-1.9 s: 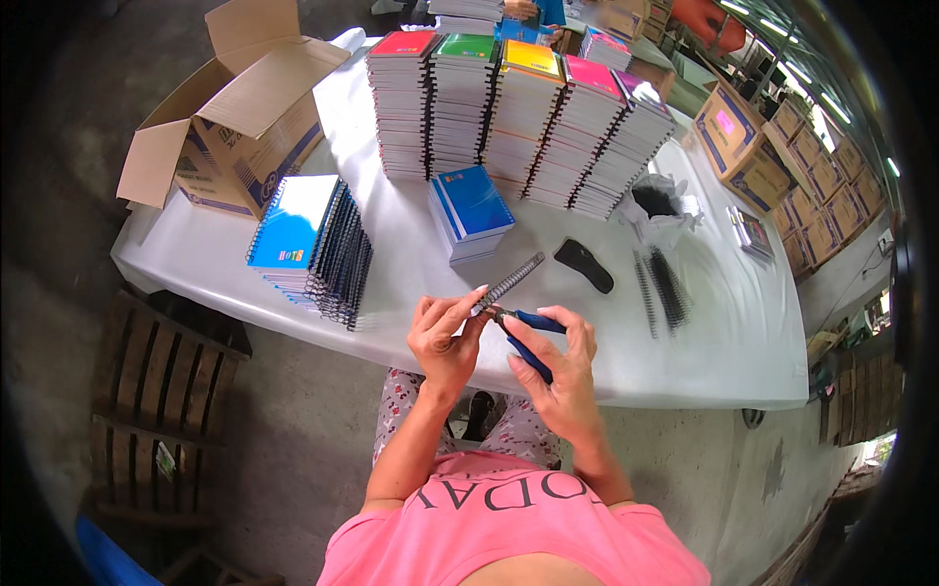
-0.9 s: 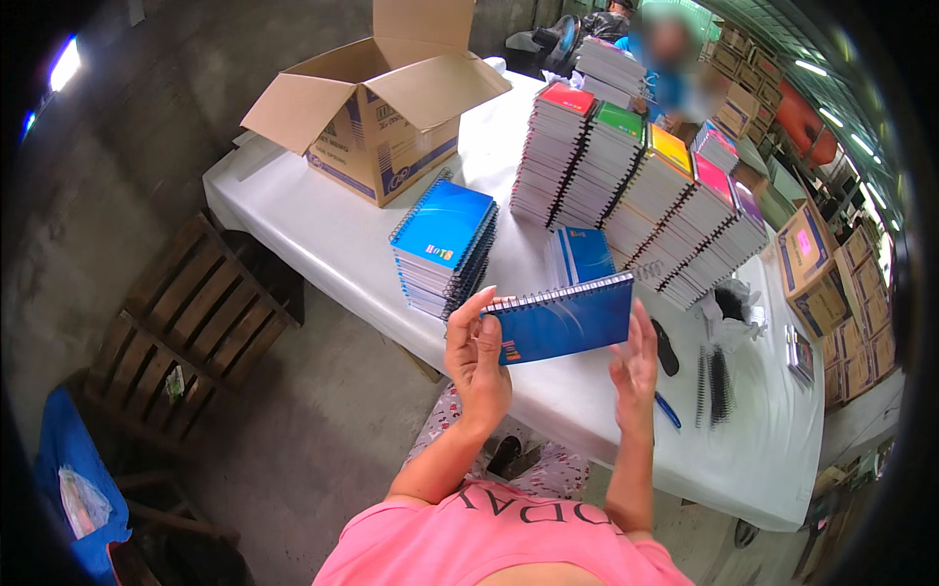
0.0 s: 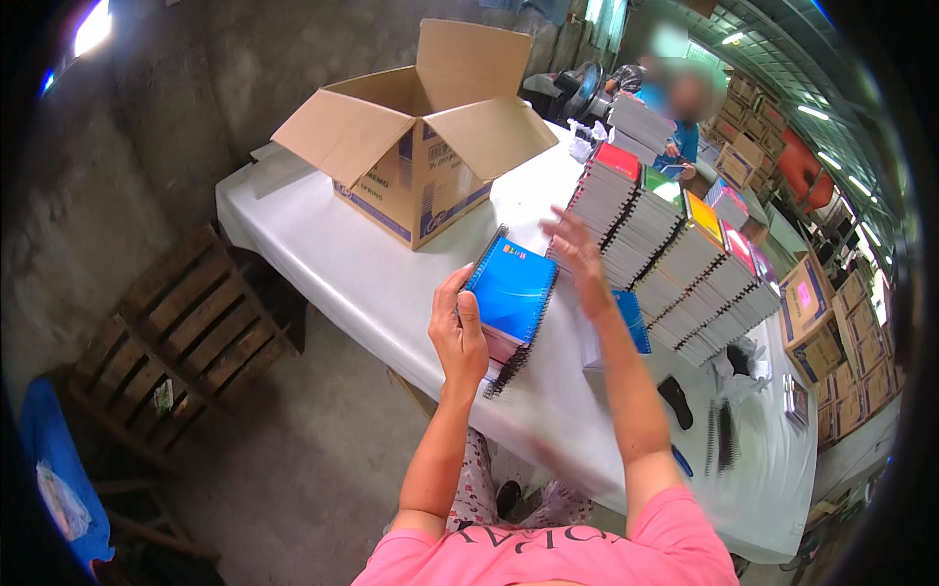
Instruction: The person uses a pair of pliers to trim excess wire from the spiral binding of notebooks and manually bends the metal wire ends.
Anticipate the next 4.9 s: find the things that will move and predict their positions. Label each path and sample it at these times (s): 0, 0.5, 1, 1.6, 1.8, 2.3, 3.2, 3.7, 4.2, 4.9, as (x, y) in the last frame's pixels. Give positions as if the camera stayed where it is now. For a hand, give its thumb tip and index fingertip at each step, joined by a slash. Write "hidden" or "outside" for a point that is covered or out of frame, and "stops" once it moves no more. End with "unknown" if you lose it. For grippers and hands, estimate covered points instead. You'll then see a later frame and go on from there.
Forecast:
black rubber pad: (675, 401) (675, 401) (675, 401) (675, 401) (675, 401) (675, 401) (675, 401) (670, 390) (634, 441) (652, 429)
blue notebook: (632, 321) (619, 320) (622, 319) (599, 423) (603, 420) (591, 420) (597, 421) (602, 420) (598, 426) (606, 429)
black spiral wire coil: hidden hidden hidden hidden hidden hidden (635, 444) (645, 462) (646, 468) (635, 454)
left hand: (464, 290)/(463, 269) (387, 333)/(383, 292) (634, 397)/(638, 375) (619, 440)/(603, 412) (621, 433)/(608, 414) (613, 435)/(601, 415) (618, 443)/(607, 410) stops
right hand: (547, 237)/(537, 211) (623, 308)/(642, 303) (627, 334)/(641, 334) (673, 429)/(692, 405) (702, 431)/(715, 412) (686, 437)/(685, 404) (642, 437)/(640, 419) (669, 410)/(674, 393) (641, 440)/(639, 427) (643, 433)/(638, 424)

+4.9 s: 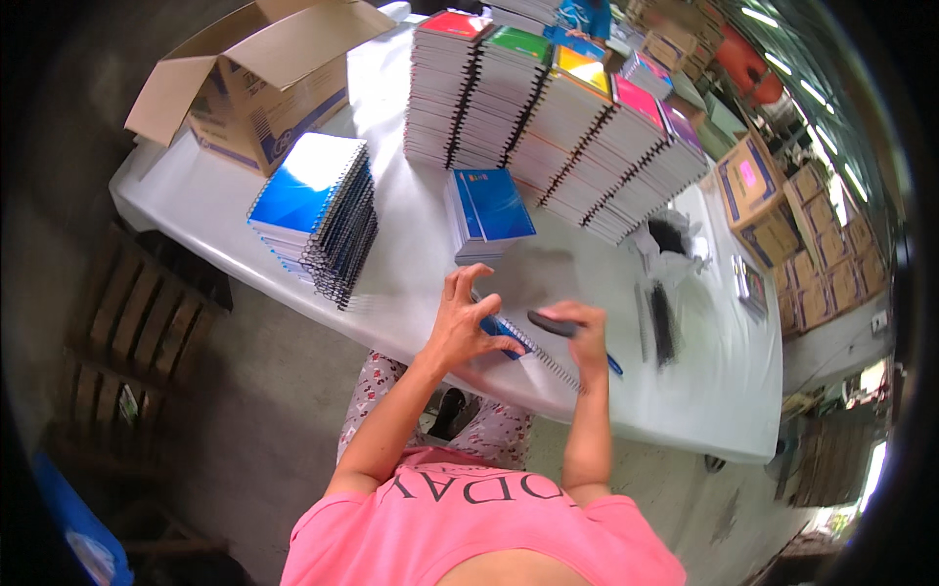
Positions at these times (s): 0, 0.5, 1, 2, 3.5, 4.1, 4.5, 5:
blue-handled pliers: (613, 363) (613, 363) (613, 363) (527, 339) (607, 355) stops
black rubber pad: (555, 324) (551, 330) (506, 300) (593, 291) stops
blue notebook: (497, 328) (507, 332) (510, 329) (515, 290) (312, 182) (305, 178) stops
blue notebook: (494, 204) (494, 204) (494, 204) (494, 204) (494, 204) (494, 204) (512, 215) (489, 316)
black spiral wire coil: (540, 355) (532, 344) (517, 325) (522, 289) (280, 173) (274, 172) (274, 172) hidden
left hand: (520, 348)/(492, 312) (520, 341)/(488, 292) (520, 339)/(479, 286) (497, 316)/(498, 290) (269, 209)/(254, 194) (195, 239)/(217, 202) (499, 351)/(488, 289) (523, 335)/(494, 311)
right hand: (550, 329)/(539, 319) (538, 320)/(521, 307) (530, 312)/(510, 292) (517, 363)/(522, 330) (327, 138)/(336, 124) (461, 155)/(489, 123) (523, 242)/(535, 231) (630, 311)/(654, 293)

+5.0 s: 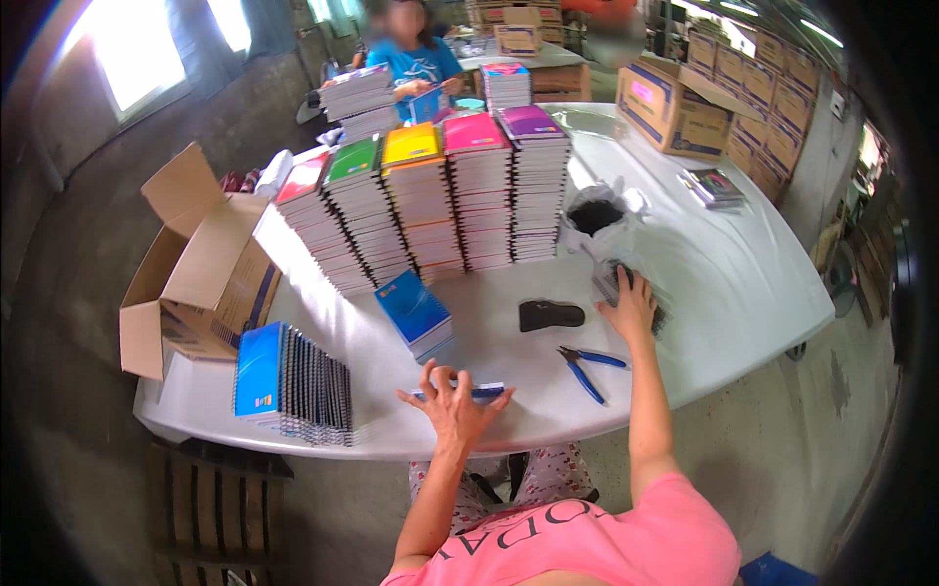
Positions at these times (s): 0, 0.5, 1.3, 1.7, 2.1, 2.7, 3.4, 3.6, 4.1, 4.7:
black rubber pad: (550, 315) (550, 315) (550, 315) (550, 315) (550, 315) (542, 322) (516, 389) (538, 365) (483, 381) (510, 332)
black spiral wire coil: hidden hidden (530, 384) (532, 388) (518, 398) (540, 404) (543, 409) (518, 400) (505, 394) (498, 386)
left hand: (506, 391)/(470, 385) (497, 400)/(462, 393) (507, 400)/(471, 388) (508, 399)/(469, 386) (504, 410)/(472, 390) (512, 409)/(474, 395) (501, 403)/(458, 384) (503, 404)/(457, 384) (497, 400)/(439, 373) (480, 391)/(444, 380)
right hand: (602, 304)/(612, 273) (620, 288)/(611, 268) (521, 394)/(514, 383) (520, 399)/(511, 386) (518, 403)/(508, 374) (565, 327)/(546, 316) (525, 380)/(510, 379) (526, 374)/(505, 370) (498, 380)/(479, 378) (535, 350)/(525, 323)

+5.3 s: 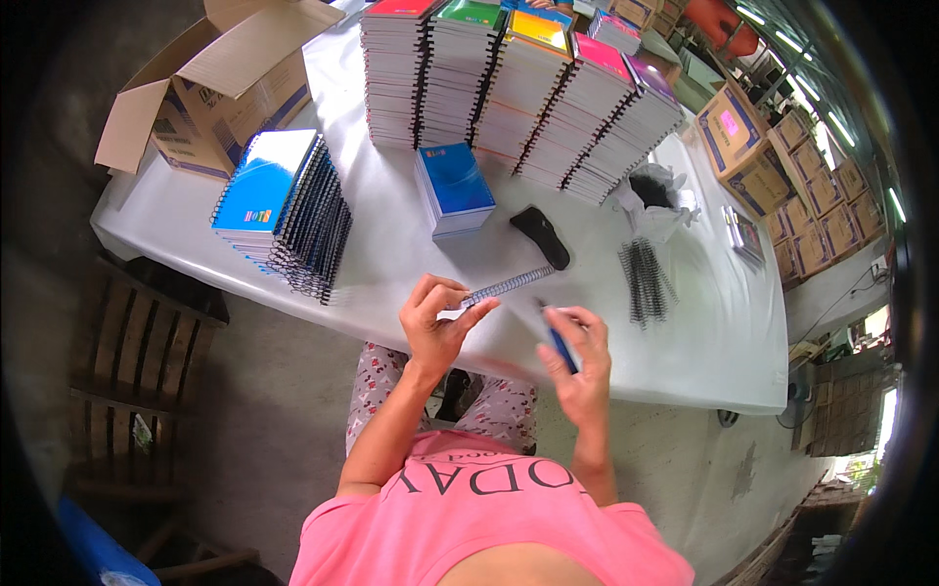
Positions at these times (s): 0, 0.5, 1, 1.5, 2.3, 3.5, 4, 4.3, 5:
blue-handled pliers: (558, 337) (528, 343) (533, 336) (521, 331) (549, 335) hidden (591, 319) stops
blue notebook: (499, 290) (480, 278) (488, 305) (486, 294) (458, 277) (304, 113) (264, 180) stops
blue notebook: (455, 179) (455, 179) (455, 179) (455, 179) (455, 179) (455, 179) (455, 179) (456, 179) (465, 286)
black spiral wire coil: (509, 284) (501, 280) (503, 287) (492, 289) (470, 254) hidden (281, 181) (294, 179) hidden
left hand: (489, 301)/(466, 303) (492, 316)/(474, 309) (482, 300)/(461, 293) (476, 307)/(461, 304) (422, 289)/(405, 275) (219, 233)/(207, 206) (234, 217)/(230, 189) (193, 262)/(180, 239) (486, 296)/(478, 254)
right hand: (547, 344)/(557, 306) (513, 369)/(509, 331) (516, 360)/(516, 322) (507, 355)/(504, 318) (537, 345)/(540, 313) (284, 84)/(243, 55) (319, 114)/(324, 94) (449, 153)/(483, 128) (484, 292)/(487, 266)

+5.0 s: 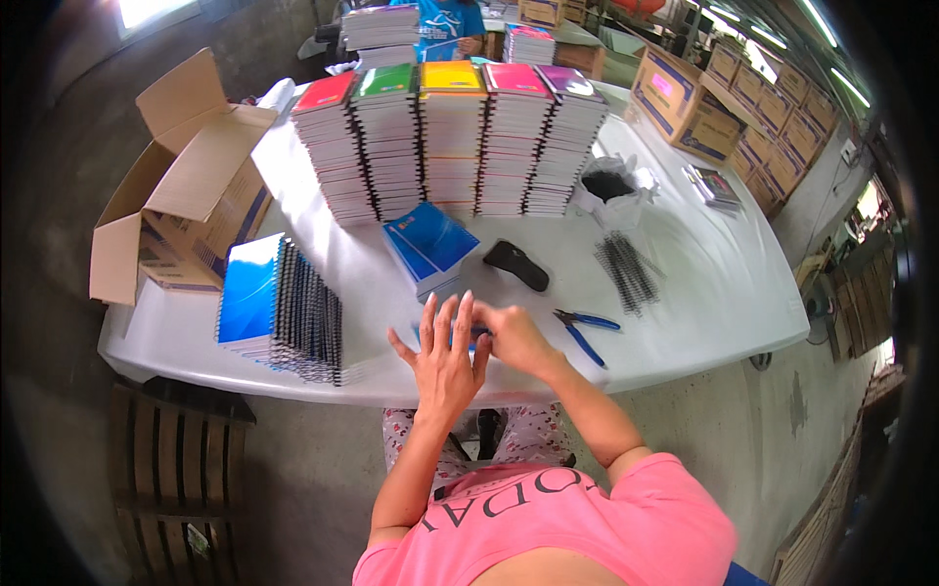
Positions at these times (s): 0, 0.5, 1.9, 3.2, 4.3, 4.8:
black rubber pad: (516, 265) (516, 265) (516, 265) (525, 352) (495, 302) (480, 315)
blue notebook: (455, 335) (460, 346) (460, 347) (463, 350) (470, 344) (473, 342)
black spiral wire coil: hidden hidden (517, 344) (543, 376) (489, 338) (480, 338)
left hand: (476, 338)/(456, 304) (497, 347)/(464, 338) (504, 348)/(466, 340) (501, 363)/(466, 343) (492, 342)/(434, 312) (491, 339)/(436, 314)
right hand: (475, 334)/(470, 310) (618, 270)/(618, 250) (513, 346)/(500, 336) (530, 345)/(520, 342) (509, 311)/(486, 304) (492, 316)/(469, 307)

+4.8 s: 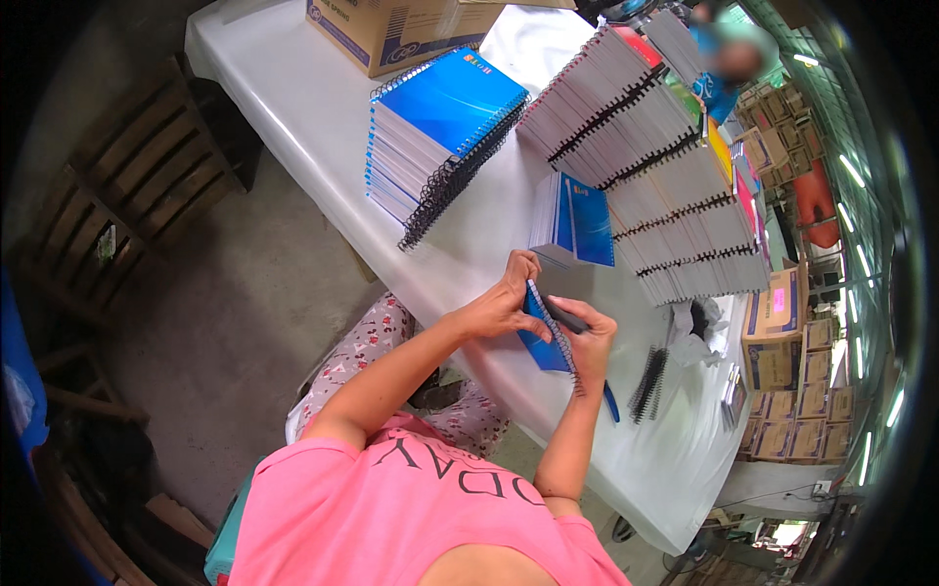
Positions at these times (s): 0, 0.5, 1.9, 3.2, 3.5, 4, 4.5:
blue-handled pliers: (610, 400) (600, 390) (582, 367) (607, 384) stops
black rubber pad: (566, 315) (620, 319) stops
blue notebook: (544, 330) (547, 325) (576, 300) (450, 97) stops
blue notebook: (590, 223) (590, 223) (590, 223) (590, 223) (581, 218) (537, 304) (536, 332)
black spiral wire coil: (556, 334) (564, 319) (583, 296) (418, 68) stops
left hand: (550, 339)/(533, 277) (538, 305)/(536, 295) (539, 301)/(542, 274) (403, 92)/(394, 62) (226, 128)/(222, 86) (562, 351)/(572, 309) (558, 353)/(534, 318)
right hand: (564, 321)/(557, 298) (588, 392)/(615, 378) (555, 379)/(562, 348) (521, 73)/(516, 62) (592, 201)/(615, 201) (551, 316)/(564, 302) (627, 367)/(666, 360)

